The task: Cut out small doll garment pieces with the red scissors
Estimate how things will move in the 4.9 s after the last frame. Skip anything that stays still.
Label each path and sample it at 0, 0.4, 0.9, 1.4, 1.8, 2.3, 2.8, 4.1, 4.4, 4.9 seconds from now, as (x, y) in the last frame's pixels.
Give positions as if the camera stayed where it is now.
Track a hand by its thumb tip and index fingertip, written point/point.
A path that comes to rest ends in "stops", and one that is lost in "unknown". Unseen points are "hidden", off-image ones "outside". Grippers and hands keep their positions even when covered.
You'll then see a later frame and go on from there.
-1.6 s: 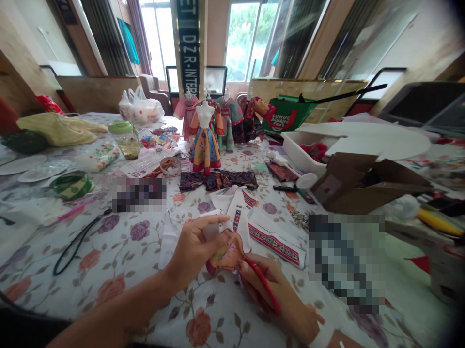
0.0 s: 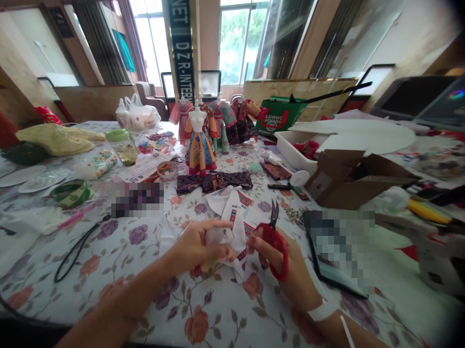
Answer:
red-handled scissors: (274, 235) (257, 248) (271, 236) (264, 238) (257, 230) (253, 251) (245, 259) stops
orange printed fabric piece with white edge: (219, 249) (227, 254) (227, 245) (225, 248) (225, 245) (220, 241) (220, 243) stops
left hand: (230, 248)/(232, 224) (238, 279)/(240, 230) (224, 234)/(221, 223) (231, 243)/(231, 239) (224, 233)/(227, 230) (216, 224)/(215, 218) (218, 229)/(219, 216) (221, 231)/(221, 217) stops
right hand: (247, 235)/(253, 244) (236, 253)/(250, 251) (246, 234)/(259, 240) (242, 237)/(253, 242) (237, 230)/(248, 233) (236, 249)/(244, 268) (232, 253)/(243, 279) stops

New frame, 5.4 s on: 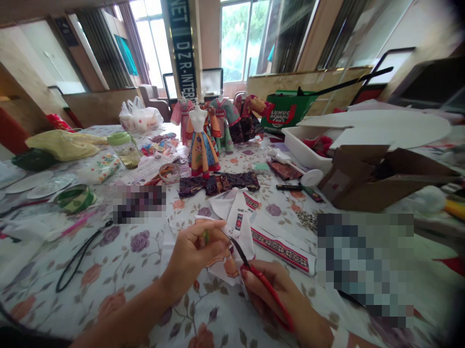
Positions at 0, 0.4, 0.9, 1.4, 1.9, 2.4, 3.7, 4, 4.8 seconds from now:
right hand: (238, 266)/(253, 297) (237, 267)/(250, 293) (239, 266)/(253, 293) (238, 266)/(252, 295) (237, 266)/(253, 294) (236, 268)/(252, 293) (237, 266)/(241, 288) (235, 270)/(247, 292) (233, 270)/(249, 293)

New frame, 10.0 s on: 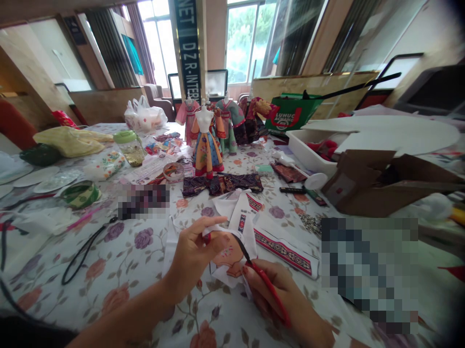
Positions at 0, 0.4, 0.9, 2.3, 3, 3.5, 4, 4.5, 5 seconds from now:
left hand: (228, 235)/(226, 220) (228, 237)/(231, 231) (228, 240)/(232, 228) unknown

